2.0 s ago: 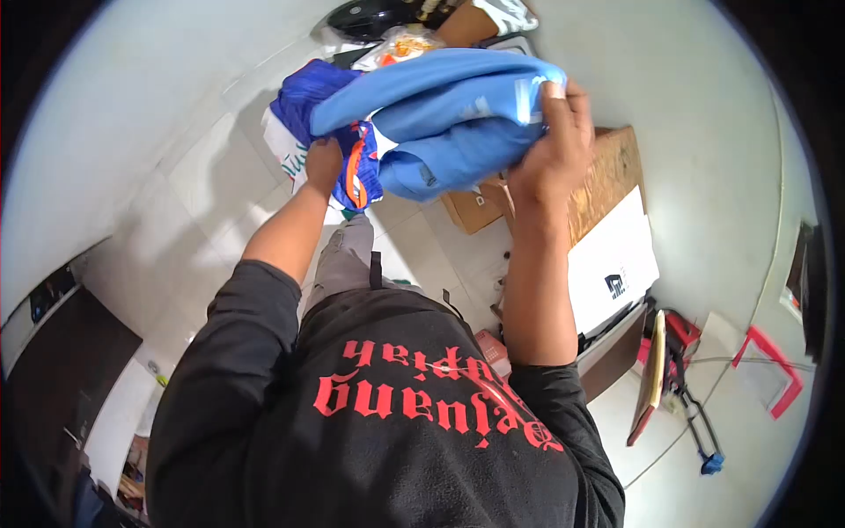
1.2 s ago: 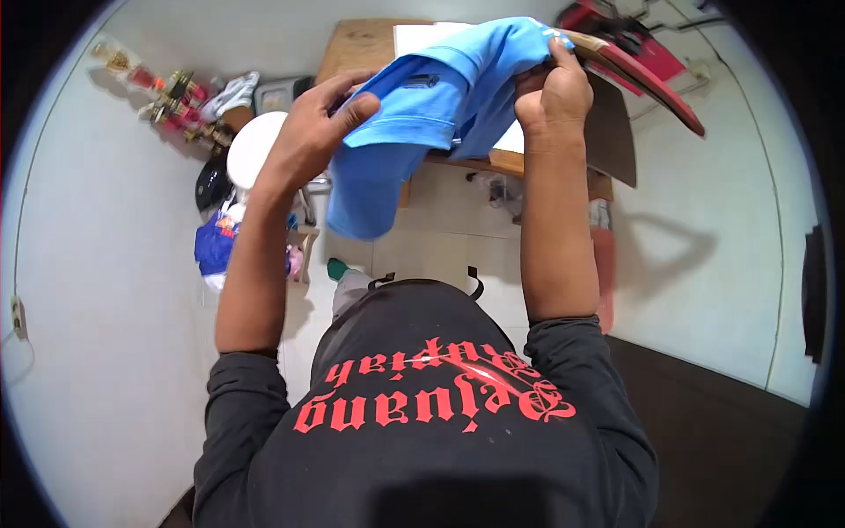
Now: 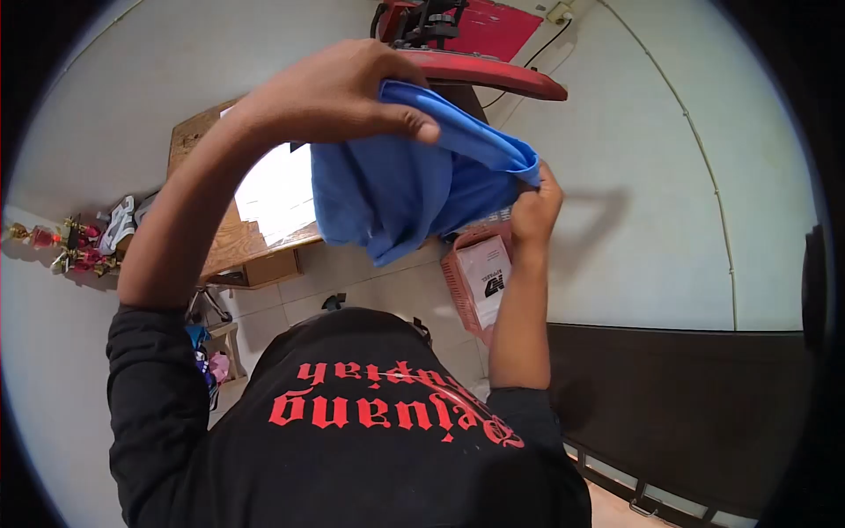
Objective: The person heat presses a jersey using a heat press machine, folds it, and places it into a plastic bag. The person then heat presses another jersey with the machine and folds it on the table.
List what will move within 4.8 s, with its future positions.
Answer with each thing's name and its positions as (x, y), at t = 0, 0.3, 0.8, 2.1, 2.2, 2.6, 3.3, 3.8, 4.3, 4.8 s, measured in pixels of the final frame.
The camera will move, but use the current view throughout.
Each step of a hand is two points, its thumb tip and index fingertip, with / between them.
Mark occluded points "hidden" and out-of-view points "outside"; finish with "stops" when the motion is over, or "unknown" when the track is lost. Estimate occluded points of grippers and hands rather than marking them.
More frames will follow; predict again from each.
light blue N7 Apparel jersey: (412, 174) (505, 163) (524, 229) (548, 183) (556, 181) (552, 199) (499, 177) (468, 148) (425, 143) (413, 148)
left hand: (435, 132)/(410, 92) (400, 96)/(404, 60) (508, 215)/(492, 188) (412, 59)/(417, 58) (451, 70)/(440, 69) (465, 183)/(464, 107) (439, 163)/(405, 143) (386, 127)/(375, 111) (348, 84)/(347, 88) (340, 75)/(328, 79)
right hand: (520, 176)/(512, 153) (606, 152)/(598, 138) (557, 212)/(522, 187) (609, 192)/(597, 168) (615, 184)/(607, 169) (621, 164)/(620, 147) (578, 165)/(570, 165) (539, 131)/(532, 121) (491, 88)/(484, 82) (480, 78)/(478, 78)

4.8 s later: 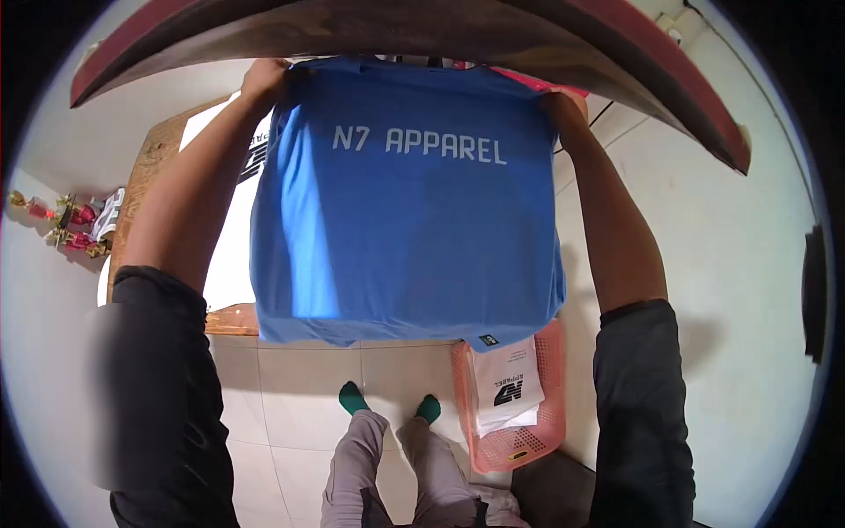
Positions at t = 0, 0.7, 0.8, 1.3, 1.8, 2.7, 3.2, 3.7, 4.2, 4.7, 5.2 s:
light blue N7 Apparel jersey: (409, 205) (408, 207) (408, 208) (410, 207) (409, 206) (411, 223) (405, 271) stops
red heat press lid with lever handle: (422, 24) (422, 24) (422, 24) (422, 24) (422, 24) (422, 24) (422, 24) (422, 24) (422, 24) (444, 62) (442, 95)
left hand: (306, 73)/(293, 80) (280, 61)/(269, 72) (285, 79)/(274, 91) (302, 82)/(289, 71) (296, 123)/(279, 101) (406, 300)/(397, 241) (421, 421)/(418, 308) unknown
right hand: (541, 98)/(539, 99) (506, 77)/(518, 83) (508, 84)/(520, 87) (505, 104)/(519, 98) (482, 151)/(499, 120) (423, 305)/(448, 255) (454, 367)/(479, 259) unknown

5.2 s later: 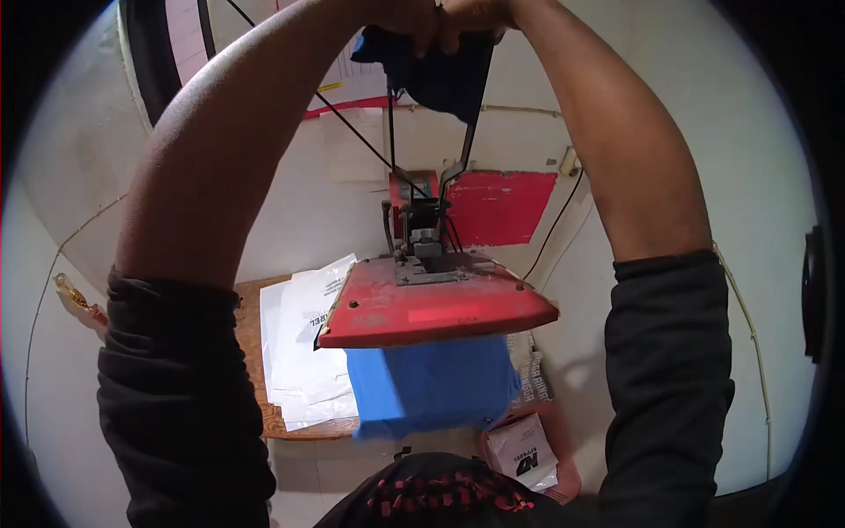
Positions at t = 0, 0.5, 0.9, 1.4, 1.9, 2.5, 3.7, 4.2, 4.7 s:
red heat press lid with lever handle: (436, 298) (433, 307) (431, 314) (428, 322) (423, 314) (425, 334) (432, 361) stops
navy blue cloth: (433, 69) (446, 158) (455, 250) (461, 361) (447, 398) (444, 400) (450, 425) (436, 420) (449, 415)

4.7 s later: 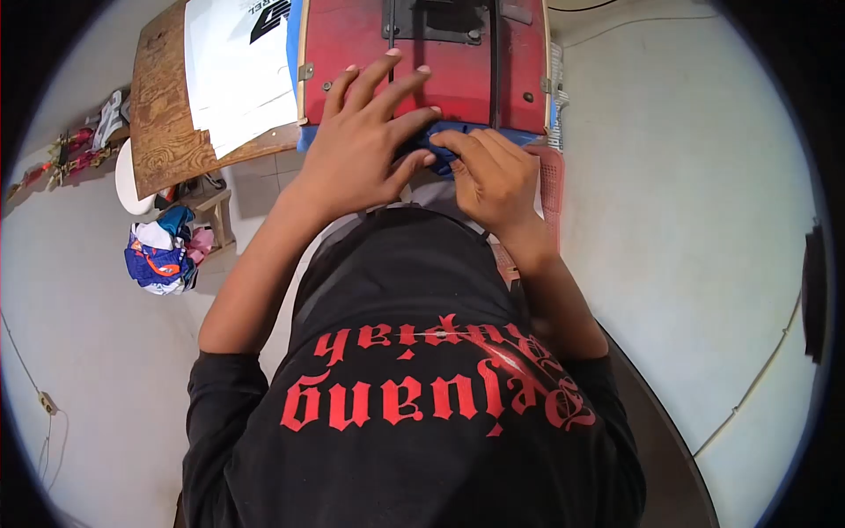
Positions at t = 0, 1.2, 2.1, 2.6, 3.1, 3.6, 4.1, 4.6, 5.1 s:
red heat press lid with lever handle: (425, 55) (430, 61) (433, 51) (431, 26) (429, 39) (424, 26) (416, 31) (432, 37) (434, 33)
navy blue cloth: (438, 145) (410, 168) (413, 155) (440, 145) (434, 149) (456, 149) (469, 145) (436, 146) (409, 139)
left hand: (416, 142)/(433, 111) (401, 181)/(416, 169) (400, 188)/(418, 177) (443, 184)/(442, 145) (440, 166)/(449, 98) (430, 142)/(467, 84) (426, 146)/(459, 87) (429, 161)/(447, 90) (419, 100)/(390, 30)
right hand: (456, 156)/(444, 139) (443, 148)/(441, 138) (448, 164)/(435, 133) (446, 132)/(433, 103) (467, 172)/(453, 122) (467, 136)/(466, 120) outside (457, 172)/(452, 125) (450, 163)/(441, 104)

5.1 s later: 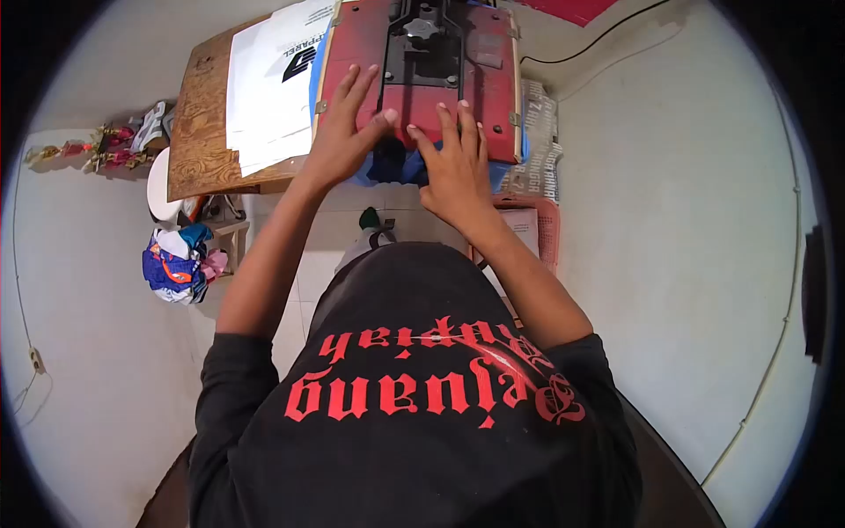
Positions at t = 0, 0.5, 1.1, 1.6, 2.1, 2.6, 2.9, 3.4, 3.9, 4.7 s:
red heat press lid with lever handle: (420, 79) (414, 73) (414, 73) (416, 83) (426, 107) (413, 116) (403, 105) (389, 102) (389, 103) (412, 106)
navy blue cloth: (396, 164) (411, 178) (411, 178) (422, 170) (410, 187) (428, 163) (414, 175) (416, 176) (432, 170) (416, 160)
left hand: (396, 123)/(378, 71) (346, 117)/(342, 112) (382, 80)/(385, 69) (402, 169)/(410, 145) (412, 201)/(401, 153) (418, 187)/(423, 152) (395, 183)/(393, 154) (391, 222)/(395, 173) (408, 178)/(421, 133) (406, 155)/(422, 113)
right hand: (426, 180)/(415, 129) (495, 131)/(501, 123) (454, 79)/(455, 75) (428, 179)/(441, 143) (423, 203)/(421, 209) (431, 188)/(427, 178) (431, 196)/(428, 147) (414, 180)/(422, 152) (422, 185)/(422, 146) (426, 161)/(423, 131)

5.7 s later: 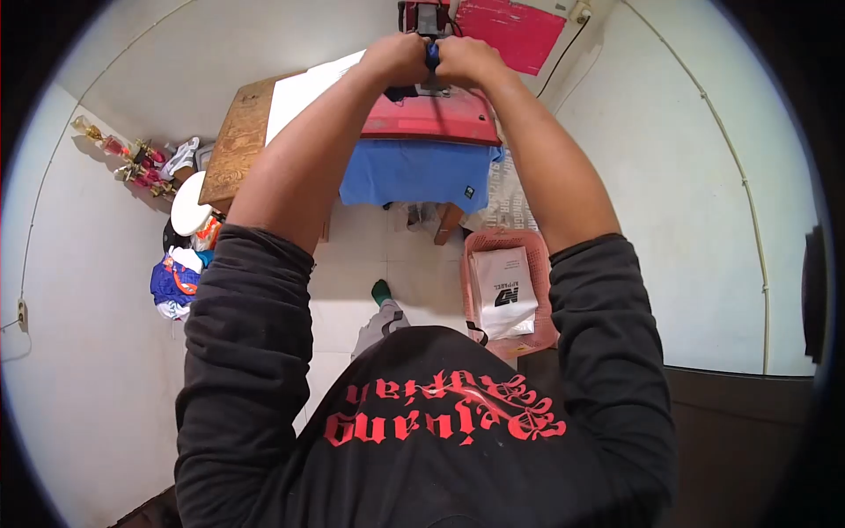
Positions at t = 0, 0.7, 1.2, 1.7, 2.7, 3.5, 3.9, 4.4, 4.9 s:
light blue N7 Apparel jersey: (420, 172) (420, 172) (420, 172) (420, 172) (420, 172) (420, 172) (420, 172) (420, 139) (418, 135)
red heat press lid with lever handle: (429, 112) (425, 61) (424, 39) (426, 31) hidden hidden (425, 52) stops
navy blue cloth: (422, 69) outside outside outside outside hidden hidden hidden hidden
left hand: (420, 69)/(419, 55) outside outside outside unknown
right hand: (445, 69)/(447, 58) outside outside outside unknown

